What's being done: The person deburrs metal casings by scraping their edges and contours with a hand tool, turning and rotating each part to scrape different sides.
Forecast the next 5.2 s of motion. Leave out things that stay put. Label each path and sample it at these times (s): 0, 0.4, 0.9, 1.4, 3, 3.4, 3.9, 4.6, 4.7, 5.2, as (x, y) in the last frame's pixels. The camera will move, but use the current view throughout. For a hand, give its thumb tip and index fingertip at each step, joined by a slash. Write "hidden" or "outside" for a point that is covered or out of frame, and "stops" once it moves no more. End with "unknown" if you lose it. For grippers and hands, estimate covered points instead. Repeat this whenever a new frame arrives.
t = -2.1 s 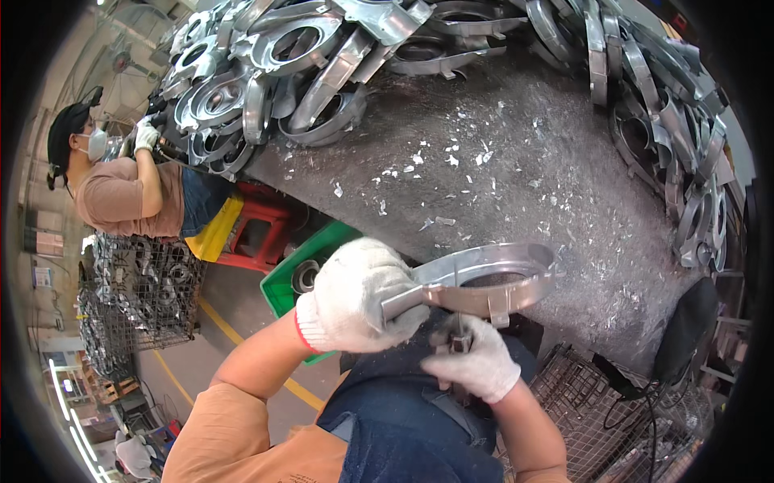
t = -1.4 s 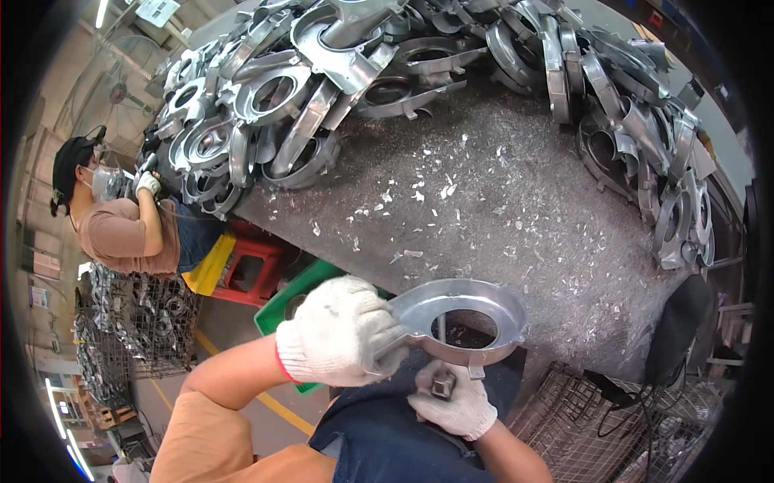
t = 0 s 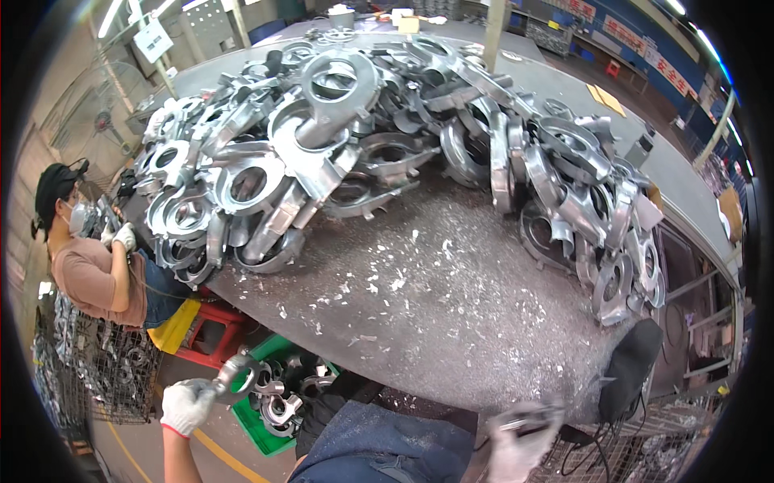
silver metal casing: (359, 196) (376, 248) (402, 324) (390, 357) (393, 365) (409, 354) stops
metal hand file: (522, 421) (559, 359) (538, 360) (463, 403) (434, 415) (443, 409) (442, 398) (416, 369) (421, 363) (438, 345)
left hand: (211, 391)/(205, 387) (374, 247)/(366, 209) (381, 362)/(378, 354) (378, 410)/(357, 392) (379, 426)/(367, 411) (375, 395)/(386, 352) (379, 387)/(373, 315) (387, 382)/(377, 314) stops
right hand: (498, 417)/(547, 394) (538, 359)/(573, 335) (511, 380)/(554, 339) (478, 449)/(479, 414) (451, 462)/(460, 422) (454, 457)/(459, 416) (446, 446)/(442, 406) (436, 410)/(431, 370) (441, 402)/(439, 362) (453, 386)/(456, 346)

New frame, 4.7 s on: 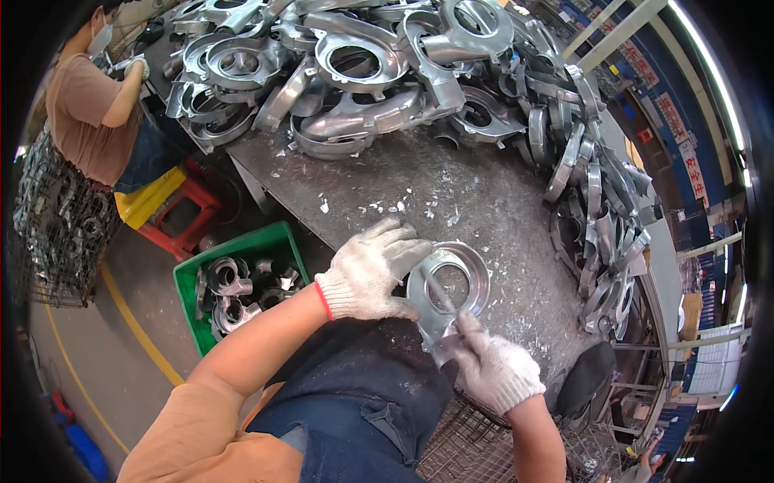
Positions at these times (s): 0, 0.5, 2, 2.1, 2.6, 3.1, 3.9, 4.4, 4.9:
silver metal casing: (445, 291) (446, 294) (462, 304) (459, 304) (438, 287) (435, 299) (435, 308) (441, 323) (440, 322)
metal hand file: (447, 305) (466, 292) (496, 329) (493, 328) (468, 373) (461, 345) (456, 357) (474, 354) (475, 366)
left hand: (410, 315)/(428, 244) (410, 314)/(426, 245) (452, 357)/(440, 344) (449, 357)/(440, 344) (425, 341)/(415, 333) (421, 346)/(412, 343) (422, 357)/(410, 353) (452, 377)/(438, 376) (452, 375)/(435, 376)
right hand: (459, 349)/(464, 309) (472, 336)/(479, 299) (494, 362)/(506, 324) (491, 358)/(502, 320) (453, 373)/(469, 363) (444, 361)/(461, 357) (434, 379)/(434, 376) (461, 371)/(472, 372) (453, 383)/(453, 382)

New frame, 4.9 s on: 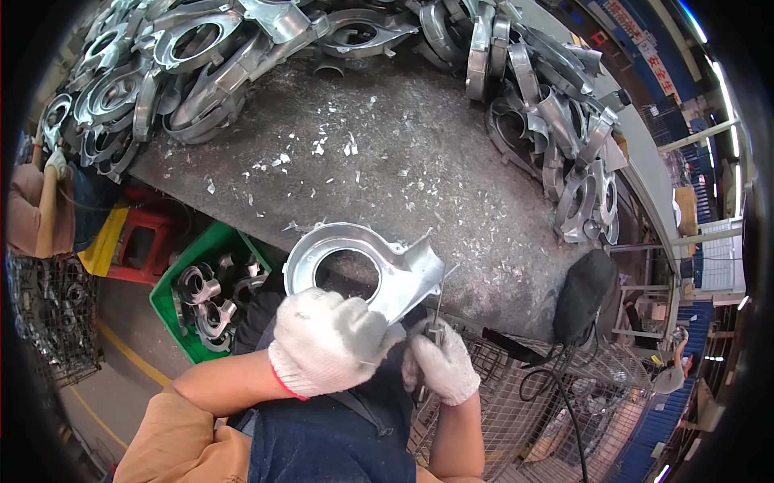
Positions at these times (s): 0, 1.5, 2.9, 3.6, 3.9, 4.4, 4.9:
silver metal casing: (359, 273) (357, 278) (372, 273) (376, 272) (369, 275) (374, 280) (371, 282)
metal hand file: (438, 312) (363, 344) (385, 340) (378, 354) (385, 336) (430, 315) (442, 316)
left hand: (392, 333)/(367, 339) (345, 347)/(329, 315) (350, 336)/(342, 307) (358, 337)/(341, 325) (369, 339)/(352, 329) (378, 346)/(362, 338) (363, 345)/(343, 338)
right hand: (414, 336)/(417, 335) (371, 379)/(364, 368) (416, 353)/(427, 342) (369, 402)/(361, 388) (372, 355)/(382, 341) (419, 324)/(433, 319) (413, 328)/(423, 323)

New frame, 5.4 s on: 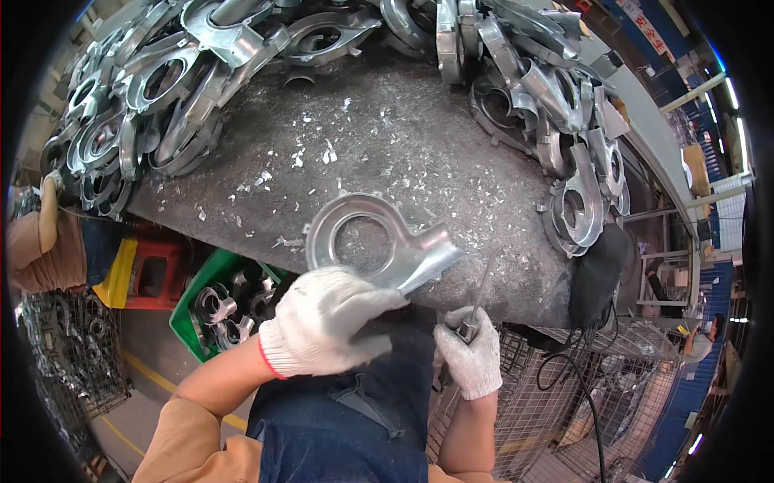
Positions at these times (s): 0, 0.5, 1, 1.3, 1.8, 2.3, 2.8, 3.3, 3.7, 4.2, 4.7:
silver metal casing: (375, 246) (378, 268) (375, 293) (374, 292) (366, 279) (363, 277) (364, 281) (364, 285) (351, 289) stops
metal hand file: (475, 305) (425, 318) (437, 336) (428, 345) (430, 323) (432, 319) (422, 339) (416, 340) (413, 311) (421, 302) (403, 334)
left hand: (381, 338)/(383, 314) (334, 327)/(339, 312) (357, 361)/(351, 348) (368, 370)/(368, 358) (395, 354)/(390, 349) (387, 357)/(376, 349) (385, 358)/(380, 350) (358, 368)/(359, 356) (336, 367)/(340, 356) (336, 365)/(340, 351) (329, 369)/(331, 356)
right hand: (437, 329)/(448, 322) (396, 345)/(410, 334) (404, 357)/(412, 347) (393, 363)/(402, 353) (412, 340)/(425, 331) (408, 340)/(415, 328) (406, 345)/(413, 334) (394, 371)/(392, 363) (397, 331)/(401, 321) (405, 319)/(419, 310) (377, 361)/(373, 344)

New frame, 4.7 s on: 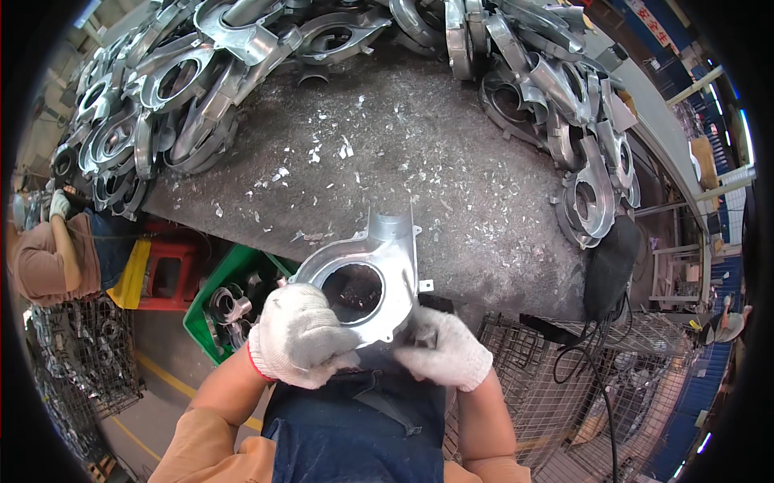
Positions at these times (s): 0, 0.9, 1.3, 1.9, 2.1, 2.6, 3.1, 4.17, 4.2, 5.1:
silver metal casing: (364, 283) (374, 275) (381, 276) (393, 244) (393, 248) (380, 280) (367, 282) (359, 271) stops
metal hand file: (421, 326) (451, 313) (456, 311) (452, 314) (439, 311) (434, 327) (411, 352) (390, 342) (392, 339) (395, 332)
left hand: (347, 361)/(350, 347) (403, 352)/(401, 340) (408, 351)/(402, 344) (351, 314)/(358, 279) (344, 297)/(352, 280) (368, 353)/(357, 322) (369, 353)/(347, 321) (353, 355)/(334, 320) (356, 355)/(334, 320) (366, 342)/(332, 312)
right hand: (395, 353)/(391, 337) (417, 337)/(429, 321) (435, 326)/(443, 313) (424, 337)/(429, 324) (415, 337)/(420, 323) (413, 333)/(422, 312) (396, 369)/(392, 351) (420, 353)/(420, 338) (421, 346)/(421, 330) (387, 341)/(389, 326)

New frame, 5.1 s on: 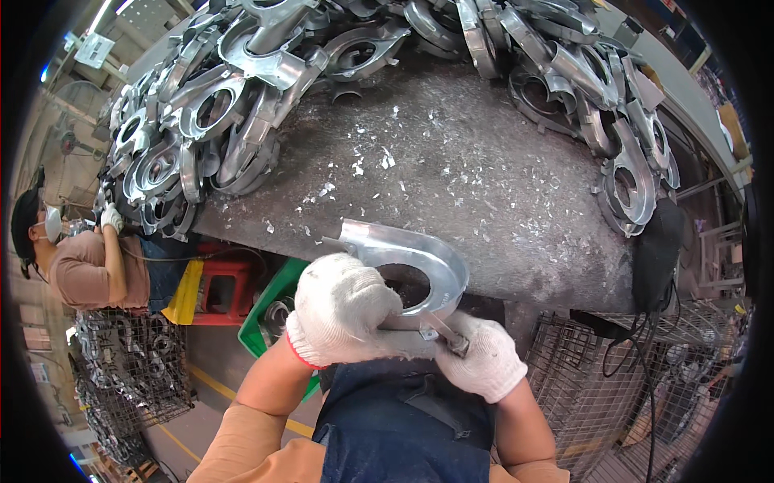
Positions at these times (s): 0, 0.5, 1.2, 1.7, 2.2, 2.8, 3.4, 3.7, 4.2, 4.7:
silver metal casing: (405, 278) (412, 273) (412, 270) (412, 234) (433, 260) (434, 265) (441, 254) (437, 279) (422, 273) (437, 285)
metal hand file: (447, 334) (466, 341) (458, 333) (495, 316) (487, 321) (507, 301) (499, 317) (491, 316) (466, 365) (459, 351)
left hand: (418, 345)/(383, 317) (428, 343)/(391, 325) (426, 336)/(393, 315) (399, 290)/(407, 264) (441, 322)/(437, 309) (450, 324)/(447, 312) (395, 301)/(399, 264) (386, 325)/(393, 295) (377, 316)/(382, 289) (368, 334)/(391, 309)
right hand: (440, 344)/(441, 330) (460, 339)/(461, 325) (440, 348)/(438, 329) (465, 352)/(467, 339) (462, 338)/(465, 325) (483, 319)/(490, 309) (475, 339)/(479, 327) (472, 319)/(481, 315) (475, 390)/(469, 378) (479, 371)/(475, 360)

